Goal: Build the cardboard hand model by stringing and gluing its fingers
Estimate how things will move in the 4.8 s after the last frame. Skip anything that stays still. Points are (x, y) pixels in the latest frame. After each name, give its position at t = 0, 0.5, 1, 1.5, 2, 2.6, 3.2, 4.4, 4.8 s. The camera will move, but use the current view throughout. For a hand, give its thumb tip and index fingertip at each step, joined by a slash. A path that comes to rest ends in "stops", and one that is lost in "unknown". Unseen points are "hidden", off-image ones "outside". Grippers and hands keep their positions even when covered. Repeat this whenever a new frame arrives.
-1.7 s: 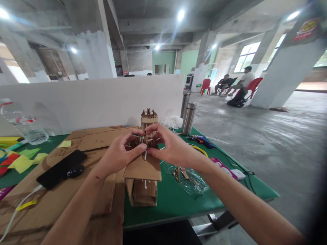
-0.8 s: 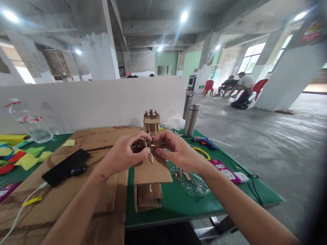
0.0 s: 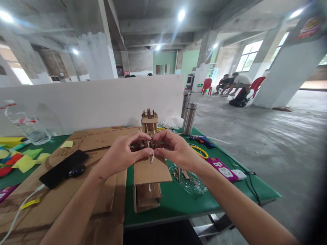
left hand: (153, 151)/(151, 142) (145, 144)/(148, 141) (136, 140)/(146, 141) (134, 140)/(146, 138) (136, 142)/(145, 135) (136, 140)/(145, 141) (135, 141)/(146, 141) (138, 143)/(146, 142) (138, 143)/(145, 142)
right hand: (153, 151)/(155, 142) (152, 151)/(153, 142) (154, 151)/(149, 138) (153, 151)/(149, 139) (154, 151)/(149, 139) (153, 151)/(146, 140) stops

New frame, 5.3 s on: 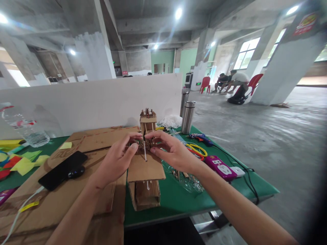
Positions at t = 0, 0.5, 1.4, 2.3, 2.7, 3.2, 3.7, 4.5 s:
left hand: (137, 143)/(143, 139) (137, 143)/(144, 143) (138, 143)/(145, 142) (136, 145)/(138, 143) (135, 146)/(137, 144) (133, 146)/(137, 145) (134, 150)/(136, 145) (134, 147)/(137, 145)

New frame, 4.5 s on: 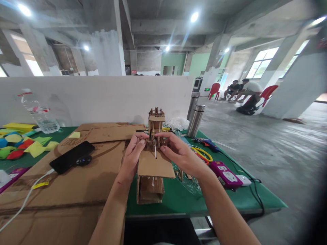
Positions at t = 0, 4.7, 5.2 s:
right hand: (161, 147)/(155, 137) (164, 155)/(159, 140) (162, 149)/(158, 133)

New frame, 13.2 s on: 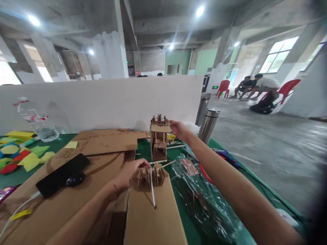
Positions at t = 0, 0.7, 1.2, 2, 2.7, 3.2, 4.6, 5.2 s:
cardboard tower model with wheels and crank: (159, 139) (158, 140) (154, 138) (153, 141) stops
right hand: (166, 120)/(163, 121) (163, 125)/(161, 125) (172, 146)/(172, 145) (171, 153)/(171, 155) (170, 153)/(172, 152) (171, 150)/(172, 153) (170, 151)/(171, 153) (170, 150)/(171, 149)

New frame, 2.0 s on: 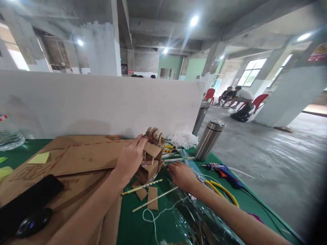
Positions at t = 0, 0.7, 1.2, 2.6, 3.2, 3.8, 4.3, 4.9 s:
right hand: (170, 171)/(169, 173) (168, 169)/(170, 167) (170, 166)/(171, 169) (169, 168)/(170, 169) (168, 166)/(169, 163) (168, 165)/(169, 162) (168, 169)/(169, 166) (169, 165)/(170, 162)

